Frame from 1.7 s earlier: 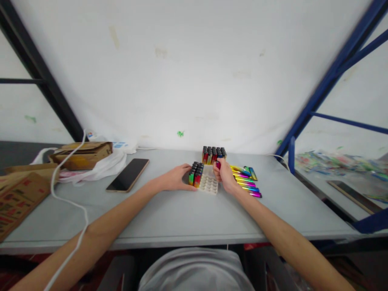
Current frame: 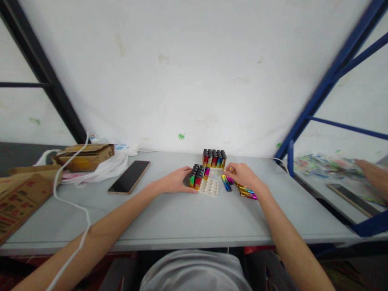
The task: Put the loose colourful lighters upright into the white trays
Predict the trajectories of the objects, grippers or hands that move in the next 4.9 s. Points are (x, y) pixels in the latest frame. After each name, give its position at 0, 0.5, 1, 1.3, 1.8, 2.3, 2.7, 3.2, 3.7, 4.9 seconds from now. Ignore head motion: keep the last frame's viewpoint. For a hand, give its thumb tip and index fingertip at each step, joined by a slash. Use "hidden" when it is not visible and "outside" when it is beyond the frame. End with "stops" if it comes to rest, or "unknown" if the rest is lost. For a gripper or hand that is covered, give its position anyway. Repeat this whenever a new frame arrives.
blue and gold lighter: (226, 183) (223, 170) (219, 164) (220, 168) (219, 169) (219, 168) (219, 168) (214, 171) (207, 175) (206, 176)
pink and gold lighter: (230, 179) (230, 179) hidden hidden hidden hidden hidden hidden hidden (226, 164)
right hand: (225, 173)/(227, 173) (220, 167)/(221, 168) (219, 166)/(217, 160) (217, 162)/(219, 165) (213, 165)/(219, 176) (212, 166)/(217, 176) (214, 167)/(218, 176) (210, 169)/(215, 176) (206, 177)/(210, 179) (223, 162)/(221, 165)

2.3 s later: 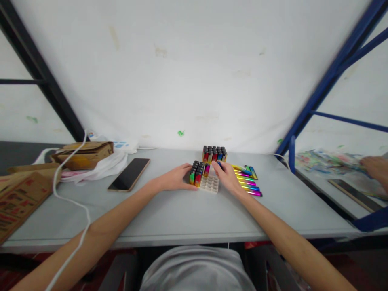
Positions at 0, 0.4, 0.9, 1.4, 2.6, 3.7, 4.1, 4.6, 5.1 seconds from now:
blue and gold lighter: (219, 165) (219, 165) (214, 168) (207, 172) stops
pink and gold lighter: hidden hidden hidden hidden (226, 161) (220, 169) (218, 168) (219, 168) (212, 173)
right hand: (212, 163)/(217, 173) (214, 164)/(219, 173) (210, 166)/(215, 172) (206, 174)/(210, 176) (223, 158)/(221, 162) (217, 160)/(222, 173) (216, 156)/(215, 172) (218, 156)/(213, 170) (210, 167)/(210, 169)

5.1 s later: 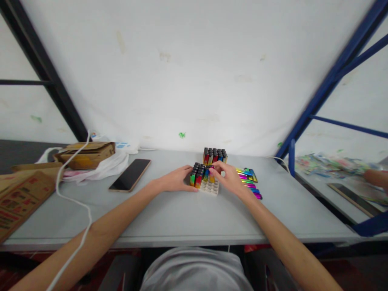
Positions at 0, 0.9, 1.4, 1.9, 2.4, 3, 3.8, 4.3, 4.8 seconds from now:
blue and gold lighter: (244, 171) (244, 170) (244, 170) (236, 159) (220, 166) (219, 167) (207, 178) stops
silver and gold lighter: hidden hidden (237, 170) (237, 170) (237, 170) (237, 170) (237, 170) (233, 169) (230, 168)
right hand: (210, 169)/(211, 170) (219, 166)/(221, 173) (241, 172)/(240, 170) (234, 154)/(232, 159) (216, 163)/(220, 174) (215, 164)/(217, 173) (206, 180)/(210, 183) (230, 164)/(228, 167) unknown

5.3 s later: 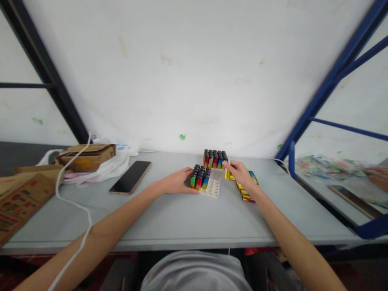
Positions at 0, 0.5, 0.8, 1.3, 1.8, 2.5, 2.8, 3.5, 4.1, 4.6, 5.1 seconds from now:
silver and gold lighter: (227, 169) (223, 170) (221, 170) (217, 169) (207, 184) (204, 184) (204, 184) (200, 184) stops
dark blue and gold lighter: (249, 176) (249, 176) (249, 176) (249, 176) (249, 176) (249, 175) (249, 175) (238, 161) (224, 171) (223, 172) (220, 170)

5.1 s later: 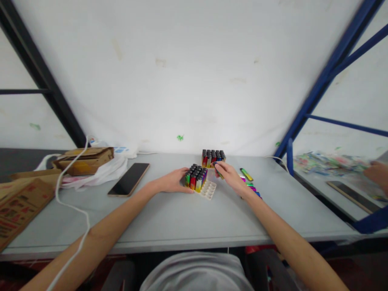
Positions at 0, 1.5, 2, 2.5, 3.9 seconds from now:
dark blue and gold lighter: (218, 170) (209, 176) (209, 176) (209, 176) hidden
green and gold lighter: (246, 175) (239, 161) (226, 169) (222, 166) (209, 179)
right hand: (214, 164)/(213, 168) (235, 155)/(234, 158) (220, 165)/(225, 176) (218, 163)/(217, 171) (228, 165)/(230, 172)

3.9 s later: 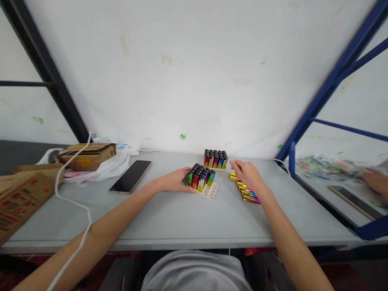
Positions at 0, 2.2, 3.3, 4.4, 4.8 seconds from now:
silver and gold lighter: (236, 177) (223, 168) (209, 181) stops
pink and gold lighter: (243, 180) (243, 180) (243, 180) (243, 180) (233, 170)
right hand: (230, 165)/(231, 173) (221, 163)/(220, 171) (207, 183)/(217, 188) (237, 173)/(235, 168) (236, 171)/(236, 170)

